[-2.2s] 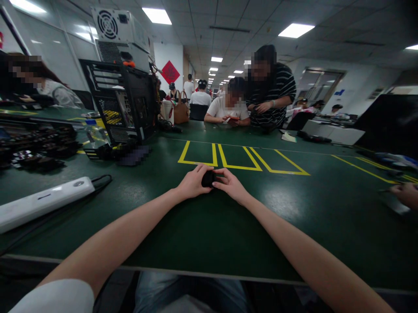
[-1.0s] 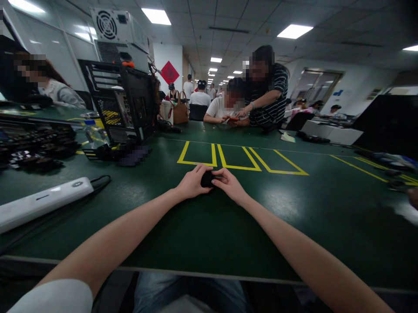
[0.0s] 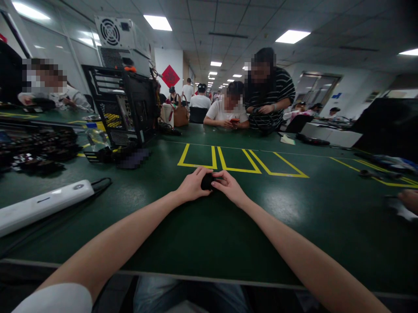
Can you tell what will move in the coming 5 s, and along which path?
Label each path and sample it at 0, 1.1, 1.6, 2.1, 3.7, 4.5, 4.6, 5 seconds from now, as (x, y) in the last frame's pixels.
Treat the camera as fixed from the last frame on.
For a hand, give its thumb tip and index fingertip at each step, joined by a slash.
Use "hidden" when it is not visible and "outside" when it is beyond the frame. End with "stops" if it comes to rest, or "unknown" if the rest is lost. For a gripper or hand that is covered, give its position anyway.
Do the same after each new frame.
small black plastic parts: (207, 182) (206, 180) (204, 179) (204, 181) (85, 218) (187, 184) (206, 180) (216, 178)
left hand: (211, 191)/(214, 173) (210, 189)/(211, 170) (208, 185)/(206, 170) (210, 190)/(208, 171) (95, 219)/(100, 203) (191, 192)/(193, 180) (208, 187)/(209, 176) (222, 188)/(220, 166)
right hand: (214, 185)/(214, 177) (214, 187)/(216, 180) (215, 191)/(214, 178) (221, 193)/(220, 178) (208, 206)/(205, 202) (207, 189)/(204, 185) (213, 179)/(210, 177) (221, 176)/(219, 174)

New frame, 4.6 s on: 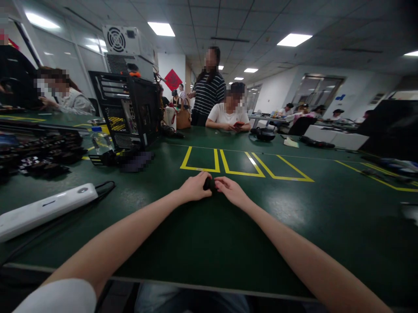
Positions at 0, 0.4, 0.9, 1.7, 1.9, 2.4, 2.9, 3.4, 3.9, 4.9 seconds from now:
small black plastic parts: (209, 184) (219, 182) (214, 186) stops
left hand: (211, 191)/(212, 180) (225, 193)/(223, 170) (218, 199)/(220, 178) stops
right hand: (216, 183)/(213, 181) (224, 180)/(221, 178) (219, 192)/(219, 183) (219, 193)/(218, 183) (219, 189)/(219, 184) (219, 193)/(218, 184) (218, 191)/(218, 184) (218, 189)/(216, 183) (219, 188)/(218, 182) (219, 191)/(219, 185)

